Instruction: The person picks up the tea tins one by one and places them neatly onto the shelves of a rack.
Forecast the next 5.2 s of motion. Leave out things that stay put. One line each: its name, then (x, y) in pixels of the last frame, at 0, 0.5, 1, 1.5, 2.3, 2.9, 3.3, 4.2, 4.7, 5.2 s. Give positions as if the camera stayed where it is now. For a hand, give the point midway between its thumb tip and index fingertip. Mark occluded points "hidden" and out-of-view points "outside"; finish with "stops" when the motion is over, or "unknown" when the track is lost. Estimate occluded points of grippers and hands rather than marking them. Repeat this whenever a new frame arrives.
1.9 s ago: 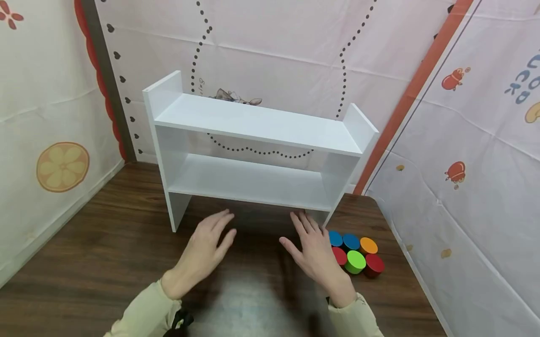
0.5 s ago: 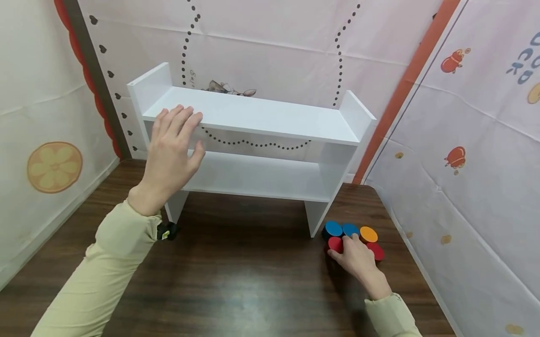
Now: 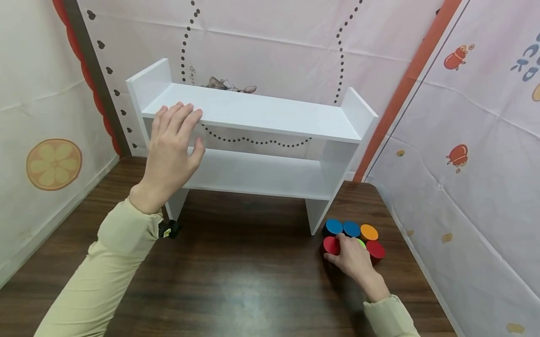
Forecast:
red round tea tin: (331, 246) (330, 236) (328, 222) (324, 205) (320, 179) (315, 158) (308, 134) (291, 112) stops
right hand: (329, 250) (326, 237) (325, 222) (321, 206) (318, 179) (313, 156) (306, 130) (287, 109) (299, 103) (340, 157)

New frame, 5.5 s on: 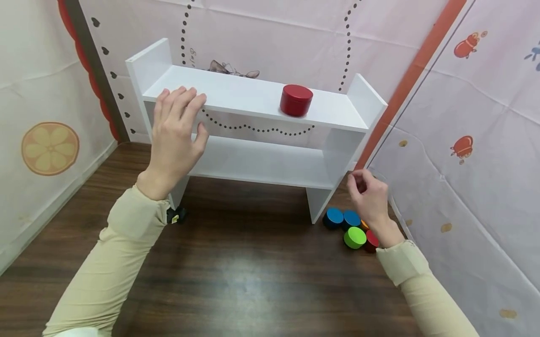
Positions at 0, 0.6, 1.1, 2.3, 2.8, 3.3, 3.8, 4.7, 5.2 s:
blue round tea tin: (333, 218) (333, 218) (333, 217) (338, 208) (342, 201) (345, 193) (347, 172) (348, 121) (342, 103)
right hand: (346, 177) (327, 210) (327, 216) (332, 209) (337, 202) (340, 194) (341, 174) (344, 120) (340, 99)

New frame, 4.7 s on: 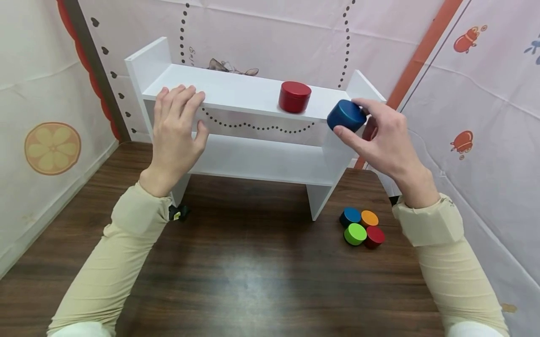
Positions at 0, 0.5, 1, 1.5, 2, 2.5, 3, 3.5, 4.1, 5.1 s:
blue round tea tin: (346, 117) (341, 99) (338, 99) stops
green round tea tin: (355, 234) (355, 234) (355, 234) (355, 234) (355, 234) (355, 234) (348, 232) (345, 232) (333, 227) (301, 202)
right hand: (342, 116) (338, 95) (335, 96) (337, 95) (358, 156) (350, 228) (346, 234) (342, 234) (332, 228) (298, 201)

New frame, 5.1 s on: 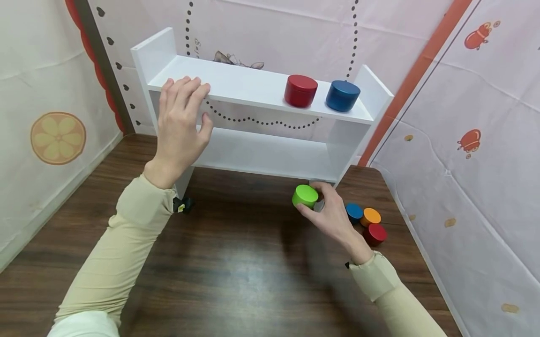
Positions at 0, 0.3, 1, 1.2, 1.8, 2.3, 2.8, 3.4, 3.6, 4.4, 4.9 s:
green round tea tin: (305, 198) (297, 183) (276, 141) (273, 123) (265, 82) (260, 81) stops
left hand: (201, 98) (201, 98) (201, 98) (201, 98) (201, 98) (201, 99) (201, 100) (205, 146) (199, 160) (193, 165) (192, 167)
right hand: (301, 197) (293, 183) (272, 142) (269, 123) (258, 82) (255, 80) (270, 80) (340, 171) (349, 194) (350, 213) (349, 213)

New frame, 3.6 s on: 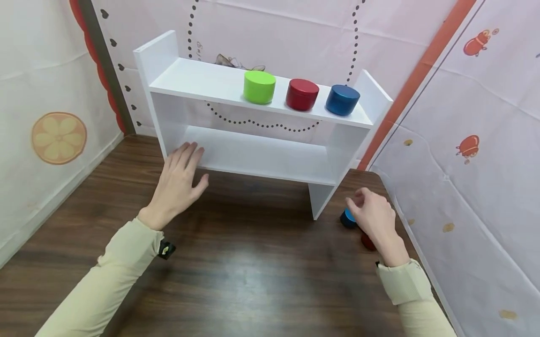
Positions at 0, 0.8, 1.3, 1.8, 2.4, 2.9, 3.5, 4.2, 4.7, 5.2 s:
blue round tea tin: (348, 218) (348, 215) (346, 213) (340, 218) (335, 215) (326, 205) (299, 170) (262, 159) stops
left hand: (199, 161) (193, 166) stops
right hand: (348, 197) (349, 216) (348, 216) (340, 216) (333, 214) (324, 203) (296, 169) (258, 156) (265, 159) (337, 189)

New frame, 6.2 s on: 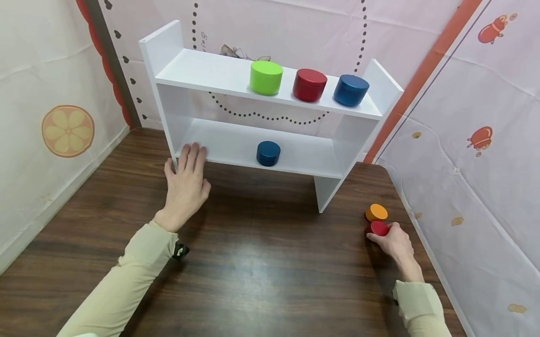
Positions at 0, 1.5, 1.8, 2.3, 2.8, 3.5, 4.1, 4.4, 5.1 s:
red round tea tin: (378, 230) (342, 192) (333, 178) (313, 157) (308, 158) stops
orange round tea tin: (377, 213) (377, 213) (377, 213) (377, 213) (377, 213) (377, 213) (376, 211) (371, 211) (349, 194)
right hand: (377, 233) (341, 192) (331, 179) (310, 158) (305, 157) (371, 187) (376, 214) (370, 214) (347, 196)

